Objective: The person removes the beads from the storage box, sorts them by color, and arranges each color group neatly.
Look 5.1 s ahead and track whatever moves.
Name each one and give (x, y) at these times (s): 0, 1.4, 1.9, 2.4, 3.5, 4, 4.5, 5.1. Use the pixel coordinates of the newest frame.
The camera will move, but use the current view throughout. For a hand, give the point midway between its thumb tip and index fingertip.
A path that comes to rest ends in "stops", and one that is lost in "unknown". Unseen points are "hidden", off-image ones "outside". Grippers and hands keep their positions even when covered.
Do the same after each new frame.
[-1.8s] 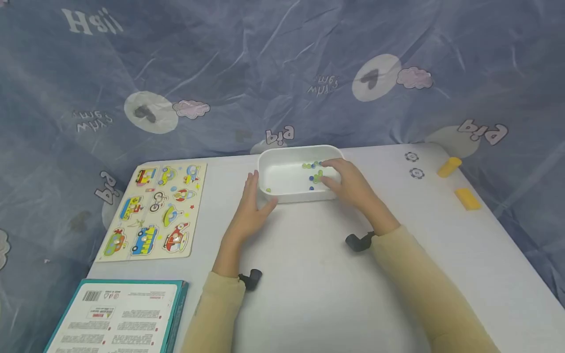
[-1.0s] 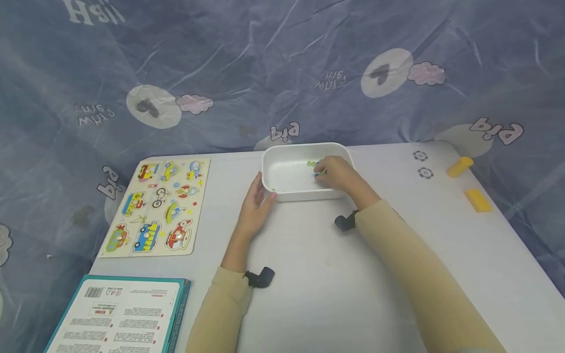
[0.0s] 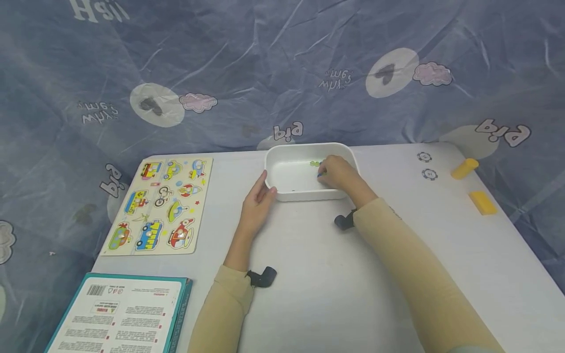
blue glass bead: (320, 176) (318, 172) (315, 175) (309, 189) (286, 220) stops
right hand: (325, 176) (324, 172) (321, 176) (315, 192) (291, 223) (290, 224) (301, 208) (326, 176)

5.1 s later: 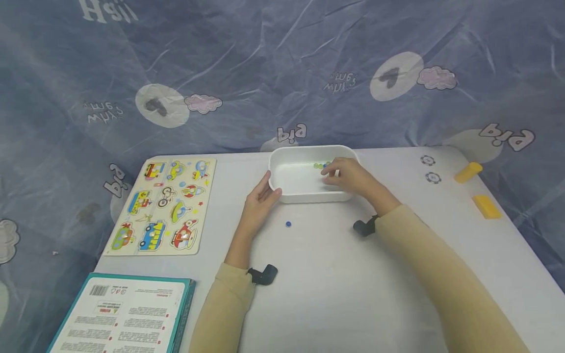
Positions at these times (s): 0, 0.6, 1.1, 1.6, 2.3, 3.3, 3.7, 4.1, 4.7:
yellow-green glass bead: hidden hidden (326, 177) (324, 173) (323, 180) (290, 242) stops
right hand: (330, 178) (334, 180) (333, 180) (331, 174) (329, 183) (296, 243) (295, 248) (295, 249) (311, 218)

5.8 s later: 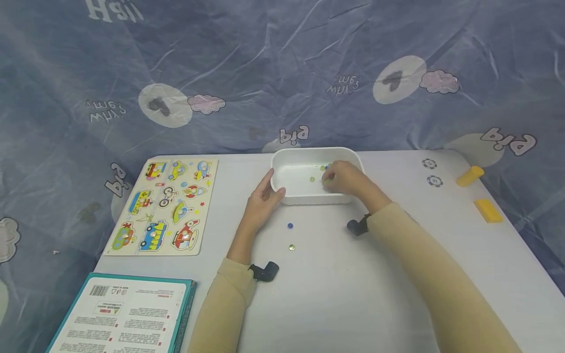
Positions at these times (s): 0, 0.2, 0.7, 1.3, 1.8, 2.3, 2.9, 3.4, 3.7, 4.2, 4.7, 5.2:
yellow-green glass bead: (324, 181) (323, 181) (317, 177) (310, 205) (304, 237) (304, 246) stops
right hand: (331, 183) (331, 183) (324, 177) (315, 211) (311, 240) (308, 250) (309, 252) (308, 251) (310, 252) (326, 217) (333, 177) (334, 175)

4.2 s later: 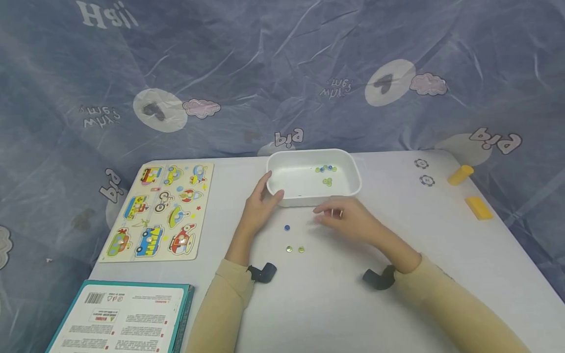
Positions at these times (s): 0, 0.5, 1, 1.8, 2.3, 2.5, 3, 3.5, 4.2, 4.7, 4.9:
yellow-green glass bead: hidden hidden hidden (323, 180) (324, 174) (327, 180) (321, 224) (314, 247) stops
right hand: (321, 217) (328, 178) (329, 176) (330, 178) (331, 175) (333, 183) (327, 226) (320, 249) stops

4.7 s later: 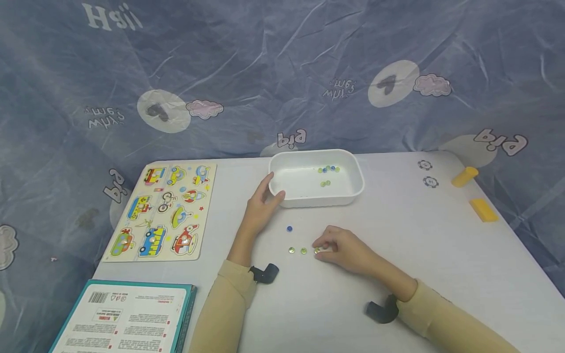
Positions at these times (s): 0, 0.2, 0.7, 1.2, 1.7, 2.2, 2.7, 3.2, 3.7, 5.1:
yellow-green glass bead: hidden hidden hidden hidden hidden (328, 180) (322, 177) (325, 193) (335, 233) (332, 252)
right hand: (321, 253) (322, 253) (332, 219) (332, 178) (331, 177) (335, 179) (328, 179) (331, 196) (342, 236) (339, 240)

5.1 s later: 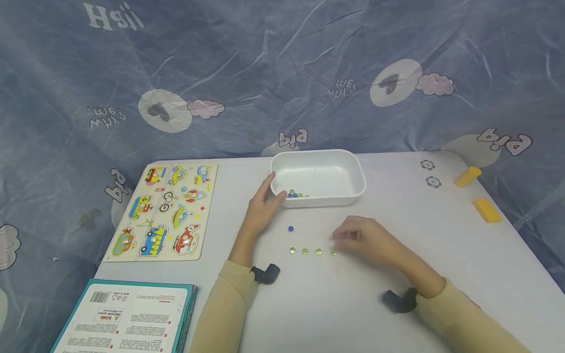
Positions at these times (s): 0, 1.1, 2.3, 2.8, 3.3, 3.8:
yellow-green glass bead: hidden hidden (293, 192) (296, 185) (308, 180) (334, 216)
right hand: (340, 241) (311, 193) (300, 196) (302, 186) (314, 182) (341, 220)

